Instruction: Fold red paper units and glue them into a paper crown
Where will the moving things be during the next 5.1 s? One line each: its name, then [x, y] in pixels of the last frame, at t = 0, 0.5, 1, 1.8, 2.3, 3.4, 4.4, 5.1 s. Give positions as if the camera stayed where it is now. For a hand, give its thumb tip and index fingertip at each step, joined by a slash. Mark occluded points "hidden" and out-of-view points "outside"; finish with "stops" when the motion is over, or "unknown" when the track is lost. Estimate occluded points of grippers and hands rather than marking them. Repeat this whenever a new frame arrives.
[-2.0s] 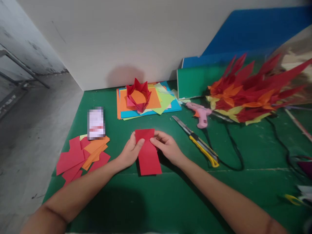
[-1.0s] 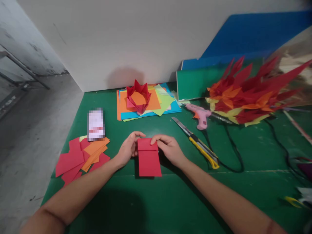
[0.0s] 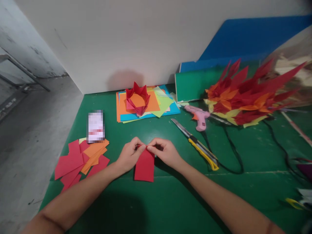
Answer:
stack of red paper strips: [145, 163] [142, 157] [152, 133] [160, 128] [163, 122] stops
left hand: [145, 145]/[143, 148] [136, 133]/[140, 138] [145, 142]/[136, 132] [148, 115]/[147, 109] [161, 149]/[164, 140] [143, 142]/[142, 143] [147, 145]/[138, 147] [147, 145]/[135, 138]
right hand: [147, 146]/[148, 149] [151, 147]/[144, 135] [161, 130]/[163, 131] [167, 130]/[167, 124] [170, 126]/[175, 121] [149, 145]/[148, 142] [148, 143]/[156, 147] [147, 143]/[156, 145]

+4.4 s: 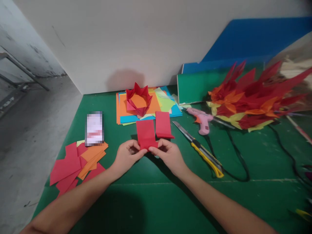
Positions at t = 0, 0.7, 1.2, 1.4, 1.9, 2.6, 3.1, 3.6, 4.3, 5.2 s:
yellow utility knife: [198, 149] [198, 149] [198, 149] [198, 149] [198, 149] [198, 149] [198, 149] [198, 149] [198, 149] [195, 143]
red paper strip: [146, 135] [146, 136] [147, 137] [147, 137] [147, 137] [147, 136] [146, 136] [148, 138] [146, 139] [144, 142]
left hand: [148, 150]/[138, 152] [148, 150]/[136, 142] [147, 152]/[137, 138] [147, 152]/[137, 137] [147, 151]/[136, 141] [144, 150]/[147, 153] [144, 150]/[147, 153] [146, 153]/[144, 139] [146, 153]/[137, 141] [143, 152]/[149, 146]
right hand: [149, 147]/[158, 151] [148, 148]/[157, 150] [147, 152]/[156, 143] [147, 152]/[156, 143] [147, 149]/[155, 139] [148, 149]/[153, 139] [147, 149]/[152, 139] [147, 151]/[150, 135] [150, 152]/[156, 138] [188, 139]/[190, 137]

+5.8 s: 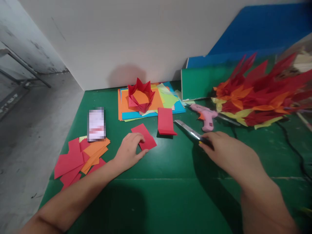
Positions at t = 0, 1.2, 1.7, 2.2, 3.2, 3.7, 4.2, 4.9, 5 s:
yellow utility knife: [203, 140] [180, 145] [180, 146] [175, 148] [189, 140] [192, 142] stops
red paper strip: [144, 137] [146, 136] [146, 136] [146, 136] [147, 141] [146, 139] [145, 140] [138, 127] [132, 125]
left hand: [147, 148]/[145, 143] [140, 143]/[148, 142] [141, 143]/[148, 142] [141, 142]/[148, 143] [148, 154]/[153, 144] [149, 155]/[150, 154] [150, 164]/[155, 163] [146, 146]/[144, 131] [148, 150]/[151, 136]
right hand: [202, 140]/[203, 140] [174, 147]/[162, 145] [177, 149]/[163, 148] [173, 151]/[159, 150] [186, 141]/[177, 143] [156, 154]/[151, 149] [152, 169]/[149, 147] [171, 133]/[166, 129] [171, 133]/[167, 132]

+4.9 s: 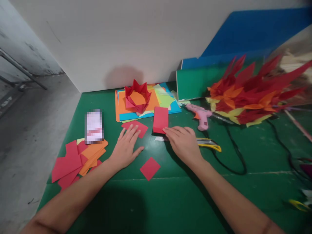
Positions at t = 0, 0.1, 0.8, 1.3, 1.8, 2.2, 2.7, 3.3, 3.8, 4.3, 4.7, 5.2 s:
yellow utility knife: [197, 142] [197, 142] [197, 142] [197, 142] [197, 142] [197, 142] [197, 142] [197, 142] [197, 142] [197, 142] [187, 141] [185, 140]
red paper strip: hidden hidden [142, 133] [148, 130] [146, 131] [147, 133] [144, 135] [145, 137] [144, 135] [145, 136] stops
left hand: [144, 147]/[142, 131] [145, 151]/[148, 136] [142, 148]/[147, 140] [146, 146]/[144, 146] [146, 144]/[138, 148] [146, 144]/[137, 131] [146, 144]/[135, 127] [147, 148]/[137, 131] [148, 148]/[136, 129] [140, 143]/[136, 133] [146, 149]/[148, 140] [145, 150]/[147, 145]
right hand: [167, 133]/[163, 129] [168, 133]/[164, 132] [156, 149]/[148, 147] [151, 145]/[156, 147] [152, 143]/[160, 145] [153, 142]/[160, 142] [149, 147]/[157, 141] [148, 150]/[156, 142] [153, 146]/[162, 140] [158, 144]/[164, 139] [169, 143]/[173, 140] [178, 141]/[174, 138]

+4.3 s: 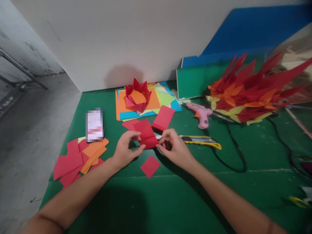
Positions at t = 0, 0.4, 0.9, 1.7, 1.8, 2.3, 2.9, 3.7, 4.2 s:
yellow utility knife: [188, 140] [187, 139] [185, 138] [177, 141] [177, 141] [179, 142] [175, 144] [186, 141] [188, 142]
left hand: [141, 141]/[137, 131] [146, 147]/[149, 138] [146, 148]/[148, 143] [139, 141]/[148, 141] [138, 141]/[148, 141] [137, 140]/[147, 140] [139, 140]/[147, 140] [143, 141]/[143, 133] [138, 138]/[140, 128]
right hand: [159, 143]/[165, 138] [170, 141]/[174, 138] [179, 140]/[174, 136] [168, 142]/[160, 141] [168, 142]/[159, 141] [170, 143]/[161, 143] [165, 145]/[156, 145] [179, 138]/[174, 139] [154, 161]/[146, 160]

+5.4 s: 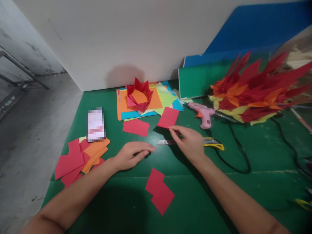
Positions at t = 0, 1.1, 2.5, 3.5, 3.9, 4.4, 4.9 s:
red paper strip: hidden [175, 119] [146, 134] [145, 137] [153, 130] [147, 132] [145, 132]
left hand: [147, 152]/[155, 152] [145, 144]/[150, 141] [148, 145]/[146, 137] [151, 148]/[147, 139] [147, 142]/[141, 132] [151, 146]/[144, 135] [147, 145]/[141, 135]
right hand: [171, 130]/[168, 129] [180, 125]/[180, 127] [152, 144]/[155, 144] [151, 144]/[154, 150] [157, 138]/[161, 144] [151, 146]/[151, 147] [159, 145]/[161, 148]

